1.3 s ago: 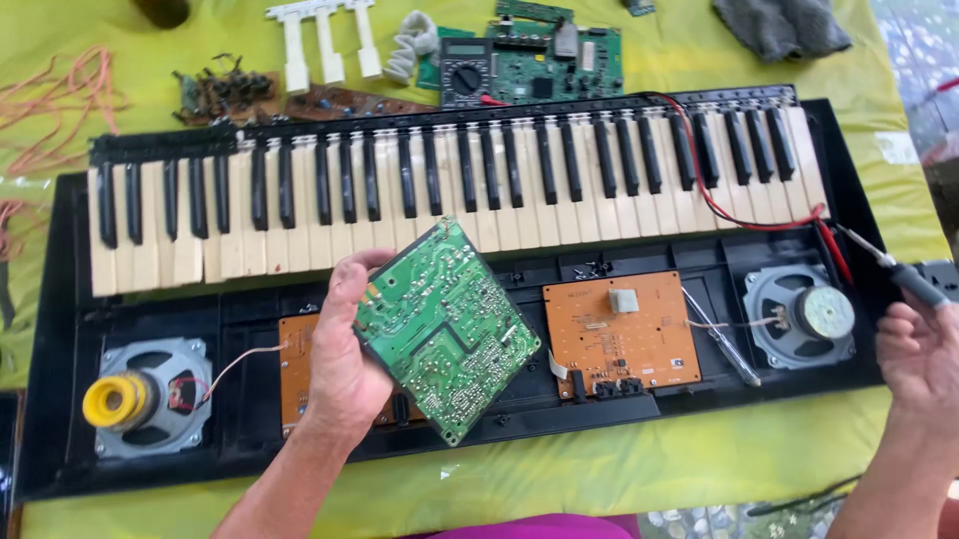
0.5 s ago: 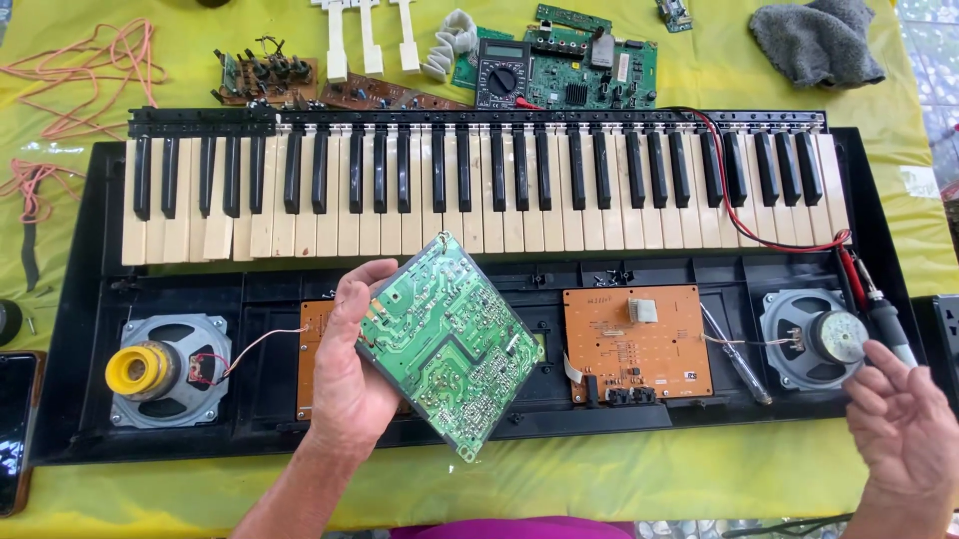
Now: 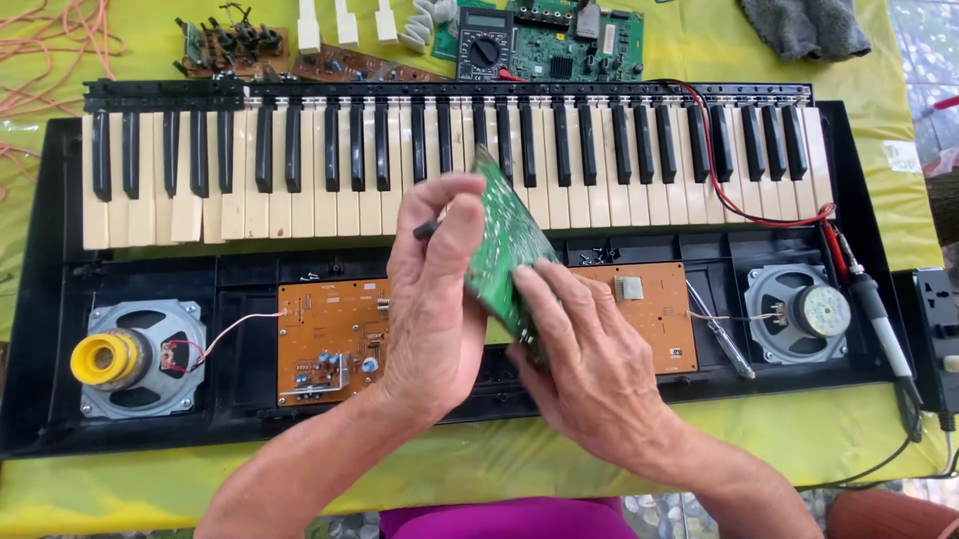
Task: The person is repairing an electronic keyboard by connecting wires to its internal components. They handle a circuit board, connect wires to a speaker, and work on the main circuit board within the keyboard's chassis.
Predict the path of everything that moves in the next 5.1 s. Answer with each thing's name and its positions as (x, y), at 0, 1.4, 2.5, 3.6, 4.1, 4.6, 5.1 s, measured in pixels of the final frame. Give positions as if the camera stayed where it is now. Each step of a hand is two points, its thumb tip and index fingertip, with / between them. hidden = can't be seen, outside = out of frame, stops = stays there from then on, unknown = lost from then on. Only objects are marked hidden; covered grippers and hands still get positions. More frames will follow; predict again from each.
green and tan circuit board: (506, 255) (495, 317) (496, 321) (491, 322) (492, 323) (484, 325) (494, 316)
left hand: (466, 211)/(472, 193) (485, 294)/(475, 243) (461, 280)/(458, 257) (472, 356)/(461, 263) (475, 361)/(459, 265) (475, 364)/(465, 275) outside
right hand: (509, 340)/(522, 271) (527, 273)/(503, 236) (532, 265)/(512, 250) (511, 377)/(489, 267) (528, 382)/(486, 272) (522, 379)/(490, 292) (544, 347)/(513, 320)

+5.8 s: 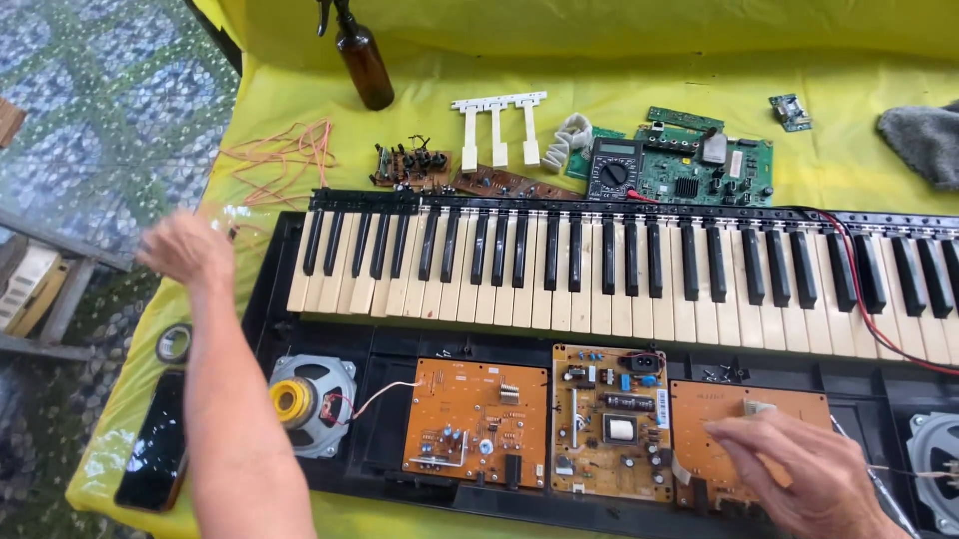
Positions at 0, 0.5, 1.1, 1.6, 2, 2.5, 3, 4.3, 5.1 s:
pink wire: (228, 225) (416, 238) (566, 349) outside outside (765, 503) (725, 473) (783, 478) (765, 483)
left hand: (208, 226)/(197, 233) (290, 174)/(279, 127) (392, 325)/(402, 315) unknown
right hand: (722, 442)/(712, 427) (646, 353)/(706, 177) (791, 405)/(784, 411) outside (772, 535)/(770, 513) (887, 521)/(879, 513) (788, 515)/(783, 517) (949, 514)/(937, 521) (857, 516)/(853, 457)

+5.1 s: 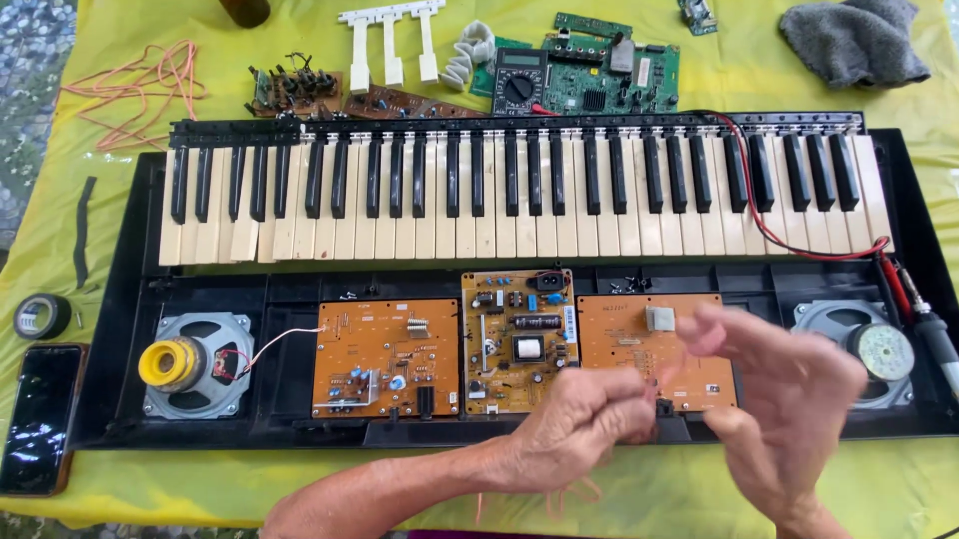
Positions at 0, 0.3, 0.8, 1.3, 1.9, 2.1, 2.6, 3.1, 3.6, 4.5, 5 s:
pink wire: (647, 392) (589, 313) (510, 348) (538, 325) (596, 286) (616, 272) (698, 330) (786, 260) (788, 322) (780, 325) (763, 336)
left hand: (650, 406)/(636, 432) (600, 328)/(621, 349) (419, 298)/(453, 320) (281, 278)/(305, 284) (364, 293)/(365, 291) (363, 288)/(364, 280) (643, 269)/(668, 272) (764, 283)/(784, 299) (796, 311)/(813, 313) (783, 316)/(793, 305) (744, 326)/(745, 322)
right hand: (714, 412)/(721, 357) (591, 472)/(585, 369) (711, 383)/(727, 389) (934, 370)/(910, 388) outside outside (786, 291)/(762, 299) (817, 303)/(816, 322) (809, 317)/(808, 322) (795, 314)/(794, 312) (777, 324)/(783, 323)

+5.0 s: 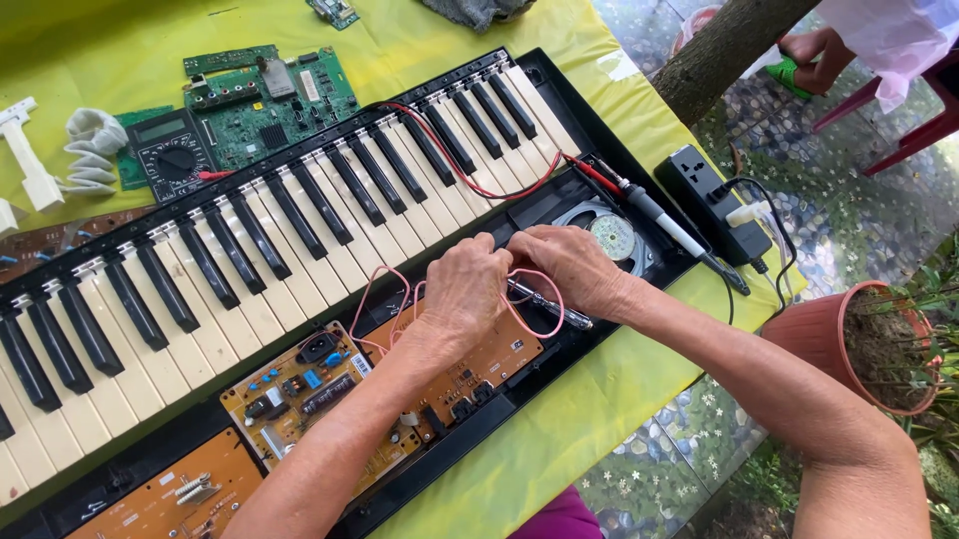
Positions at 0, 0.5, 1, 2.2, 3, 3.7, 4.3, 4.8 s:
pink wire: (514, 281) (533, 281) (567, 268) (568, 266) (559, 263) (572, 255) stops
left hand: (501, 278)/(501, 274) (521, 275)/(519, 275) (560, 257)/(555, 251) (567, 253)/(555, 252) (557, 261)/(556, 266) (558, 260)/(565, 265) (563, 265)/(552, 256) (557, 265)/(549, 257)
right hand: (511, 269)/(518, 265) (541, 252)/(551, 244) (573, 250)/(592, 247) (559, 237)/(576, 230) (566, 244)/(573, 237) (612, 274)/(627, 278) (620, 285)/(626, 278) (614, 278)/(621, 276)

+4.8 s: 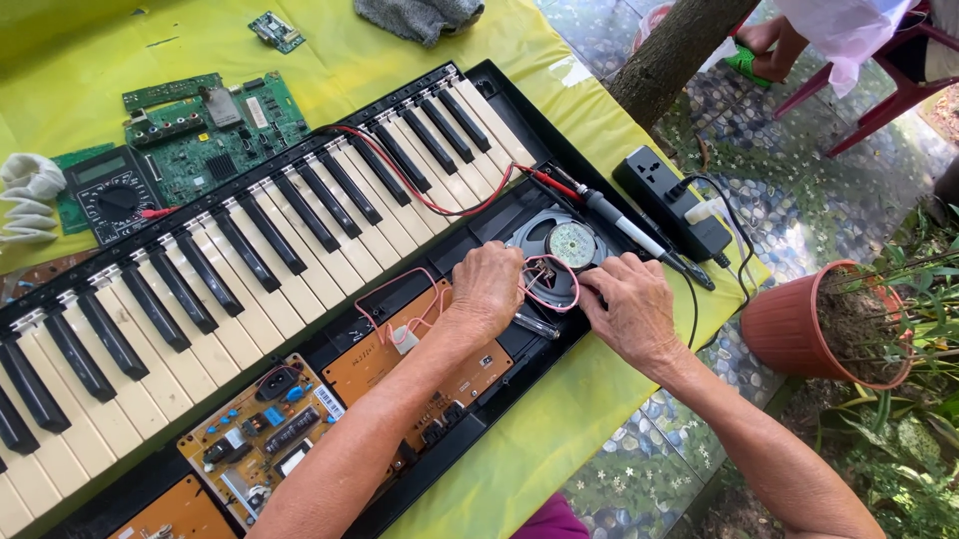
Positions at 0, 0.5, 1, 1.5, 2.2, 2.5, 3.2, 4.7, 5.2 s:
left hand: (520, 276)/(512, 268) (510, 258)/(505, 255) (526, 282)/(521, 284) (526, 288)/(514, 286) (507, 272)/(497, 261) (515, 278)/(502, 265) (523, 273)/(520, 282) (506, 274)/(503, 278) (526, 253)/(519, 260)
right hand: (574, 286)/(580, 284) (562, 268)/(568, 269) (581, 271)/(584, 272) (587, 277)/(592, 279) (579, 281)/(582, 283) (572, 278)/(575, 279) (553, 293)/(566, 282) (618, 256)/(624, 263) (604, 290)/(600, 291)

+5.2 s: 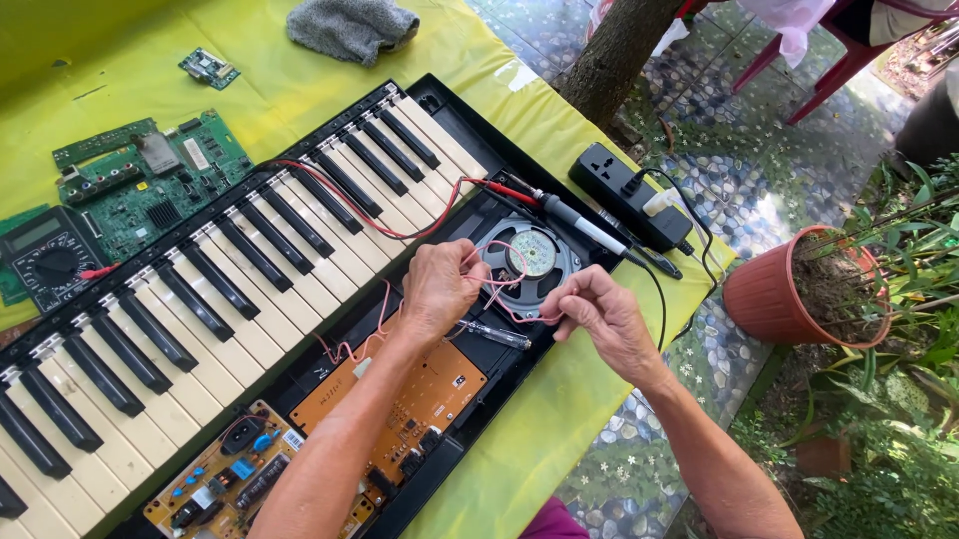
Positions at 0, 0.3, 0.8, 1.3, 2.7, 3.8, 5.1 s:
pink wire: (491, 284) (493, 280) (492, 276) (494, 274) (498, 258) (482, 270) (501, 294)
left hand: (485, 266)/(479, 274) (483, 262)/(483, 268) (491, 268)/(488, 272) (492, 264)/(481, 269) (494, 267)/(499, 268) (499, 273)/(503, 280) (496, 269)/(496, 269)
right hand: (563, 297)/(561, 298) (558, 294)/(553, 294) (530, 303)/(526, 298) (532, 300)/(541, 301) (536, 268)/(540, 278) (490, 243)/(504, 251) (477, 214)/(480, 216)

